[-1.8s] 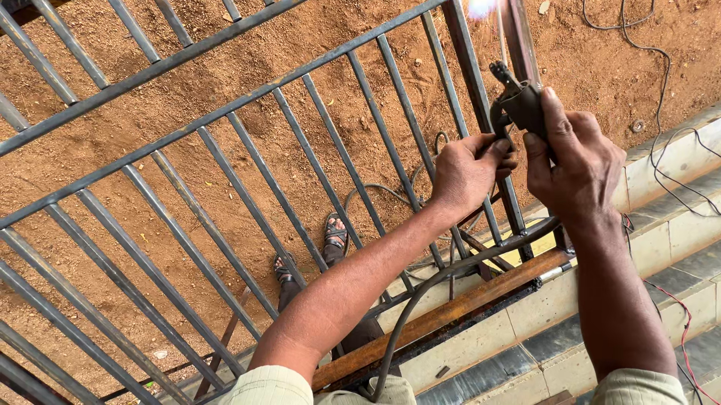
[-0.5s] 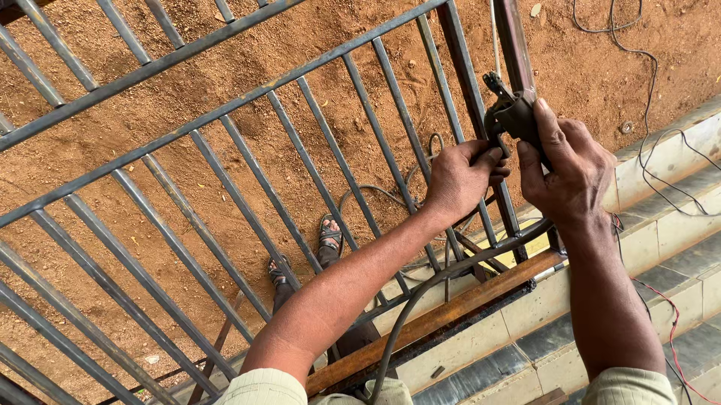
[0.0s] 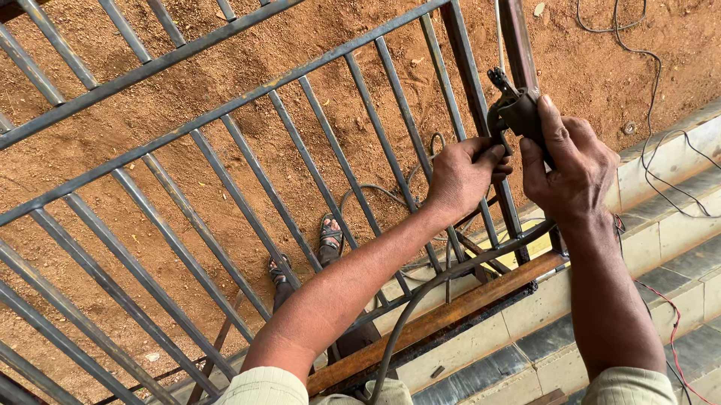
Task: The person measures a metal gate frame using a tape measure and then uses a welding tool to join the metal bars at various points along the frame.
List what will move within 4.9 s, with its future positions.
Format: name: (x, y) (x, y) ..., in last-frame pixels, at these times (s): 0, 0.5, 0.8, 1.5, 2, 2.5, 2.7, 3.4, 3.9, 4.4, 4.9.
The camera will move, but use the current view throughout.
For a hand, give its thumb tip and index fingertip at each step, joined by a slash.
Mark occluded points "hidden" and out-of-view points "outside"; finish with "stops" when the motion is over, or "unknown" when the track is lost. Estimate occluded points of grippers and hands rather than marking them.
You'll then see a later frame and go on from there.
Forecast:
black welding electrode holder with rod and cable: (520, 114) (520, 112) (531, 115) (522, 105) (521, 107) (520, 106) (522, 105) (509, 49) (502, 44) stops
left hand: (501, 149)/(505, 149) (501, 149)/(505, 150) (504, 149)/(508, 147) (498, 144)/(504, 142) (498, 144)/(503, 142) (498, 144)/(503, 142) (499, 144)/(503, 142) (476, 86)/(473, 80) (469, 80)/(466, 78) stops
right hand: (527, 138)/(545, 102) (527, 138)/(545, 103) (539, 134)/(561, 101) (528, 131)/(547, 96) (527, 132)/(546, 95) (525, 133)/(545, 95) (527, 131)/(550, 96) (508, 74)/(540, 35) (504, 72)/(531, 29) (503, 71)/(532, 30) (498, 73)/(528, 28)

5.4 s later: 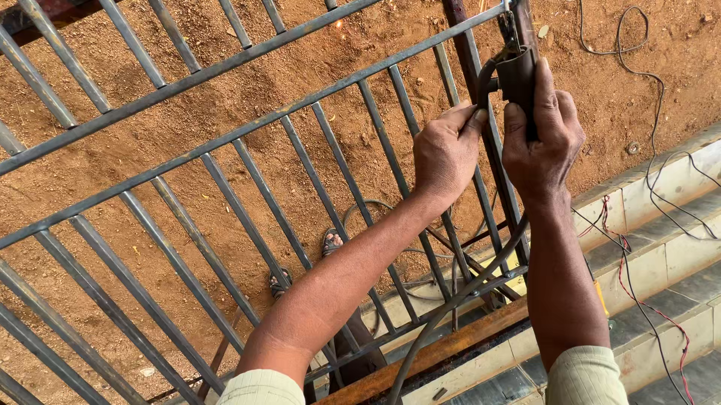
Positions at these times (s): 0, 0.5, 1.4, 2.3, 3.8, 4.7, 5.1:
black welding electrode holder with rod and cable: (516, 78) (515, 78) (511, 88) (514, 79) (511, 82) (509, 79) (579, 96)
left hand: (483, 114)/(482, 107) (483, 113)/(480, 111) (484, 119)/(485, 108) (483, 113)/(481, 118) (478, 118)/(475, 114) (480, 113)/(479, 112) (527, 148)/(520, 138)
right hand: (516, 108)/(544, 68) (513, 106)/(543, 68) (511, 115)/(538, 78) (515, 109)/(541, 68) (515, 111)/(538, 70) (512, 107)/(540, 69) (568, 132)/(610, 91)

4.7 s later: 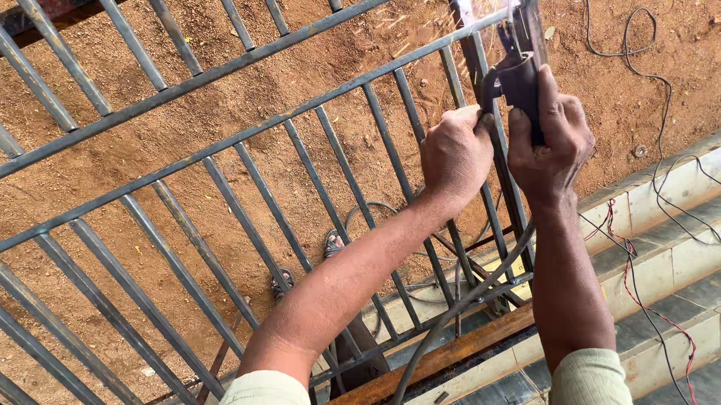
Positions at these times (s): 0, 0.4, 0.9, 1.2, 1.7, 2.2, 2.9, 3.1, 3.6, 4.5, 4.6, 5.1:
black welding electrode holder with rod and cable: (518, 83) (591, 102) (555, 149) (554, 132) (544, 123) (544, 122) (540, 123) (539, 124) (535, 122) (510, 134) stops
left hand: (487, 118)/(486, 116) (536, 155)/(529, 144) (506, 192)/(514, 188) (506, 175)/(511, 169) (496, 165)/(500, 161) (496, 164)/(502, 160) (495, 163)/(500, 158) (495, 163)/(499, 158) (490, 163)/(494, 157) (470, 176)/(475, 171) stops
right hand: (521, 112)/(551, 73) (579, 139)/(624, 97) (512, 216)/(606, 125) (506, 185)/(595, 121) (498, 175)/(584, 117) (495, 173)/(583, 117) (497, 176)/(580, 118) (495, 176)/(579, 118) (493, 177)/(577, 114) (474, 190)/(546, 122) stops

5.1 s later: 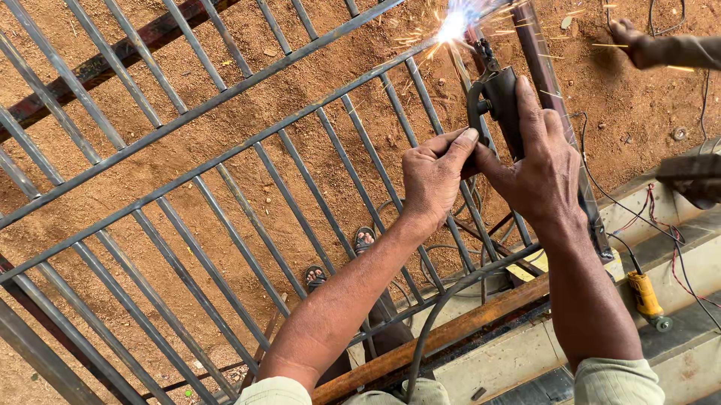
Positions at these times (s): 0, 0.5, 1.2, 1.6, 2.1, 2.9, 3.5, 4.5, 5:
black welding electrode holder with rod and cable: (500, 97) (499, 98) (470, 112) (464, 110) (463, 110) (458, 111) (448, 119) (433, 118) (430, 120)
left hand: (469, 135)/(476, 133) (468, 137)/(475, 134) (447, 154)/(454, 151) (442, 151)/(450, 149) (441, 152)/(450, 150) (437, 153)/(444, 151) (429, 163)/(434, 157) (416, 164)/(423, 159) (413, 162)/(421, 158)
right hand: (474, 149)/(527, 78) (473, 148)/(526, 78) (454, 169)/(494, 93) (449, 166)/(486, 91) (448, 167)/(485, 91) (445, 167)/(479, 92) (442, 174)/(470, 97) (428, 177)/(453, 103) (426, 177)/(448, 101)

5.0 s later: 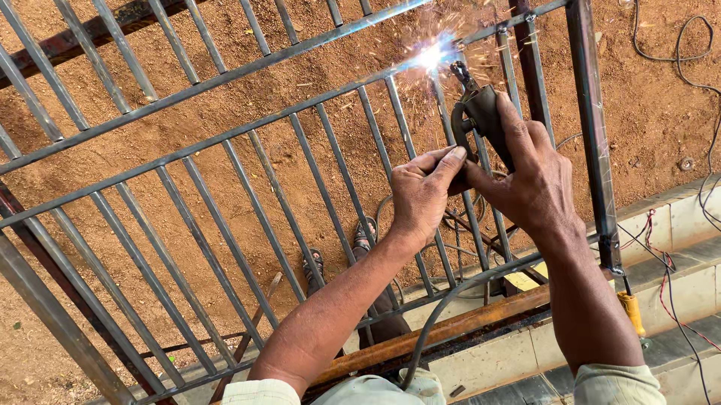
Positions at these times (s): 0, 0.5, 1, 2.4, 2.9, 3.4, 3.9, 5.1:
black welding electrode holder with rod and cable: (482, 113) (487, 114) (446, 128) (434, 125) (431, 125) (429, 125) (414, 132) (402, 131)
left hand: (458, 153)/(464, 151) (461, 158)/(468, 156) (425, 170)/(431, 166) (415, 167)/(423, 163) (413, 167)/(421, 164) (411, 166)/(420, 164) (399, 174)/(407, 171) (389, 171)/(399, 168)
right hand: (468, 170)/(507, 95) (468, 172)/(511, 97) (435, 186)/(466, 110) (428, 182)/(453, 108) (425, 182)/(451, 108) (424, 180)/(449, 107) (413, 185)/(430, 110) (403, 186)/(416, 112)

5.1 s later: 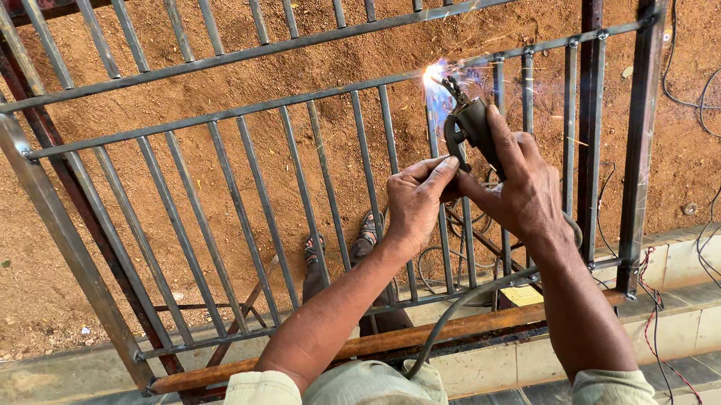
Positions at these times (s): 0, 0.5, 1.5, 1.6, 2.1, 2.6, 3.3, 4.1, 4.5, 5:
black welding electrode holder with rod and cable: (473, 124) (471, 124) outside outside outside (455, 380) (459, 365) (460, 364) stops
left hand: (451, 161)/(459, 161) (448, 163)/(455, 159) (380, 319)/(383, 311) (363, 335)/(367, 326) outside (427, 378)/(423, 363) (434, 367)/(429, 346) (435, 361)/(430, 346) stops
right hand: (460, 178)/(495, 107) (458, 179)/(493, 108) outside outside outside (425, 385)/(481, 390) (430, 370)/(486, 377) (430, 372)/(488, 380) (429, 367)/(484, 372) (428, 365)/(483, 372)

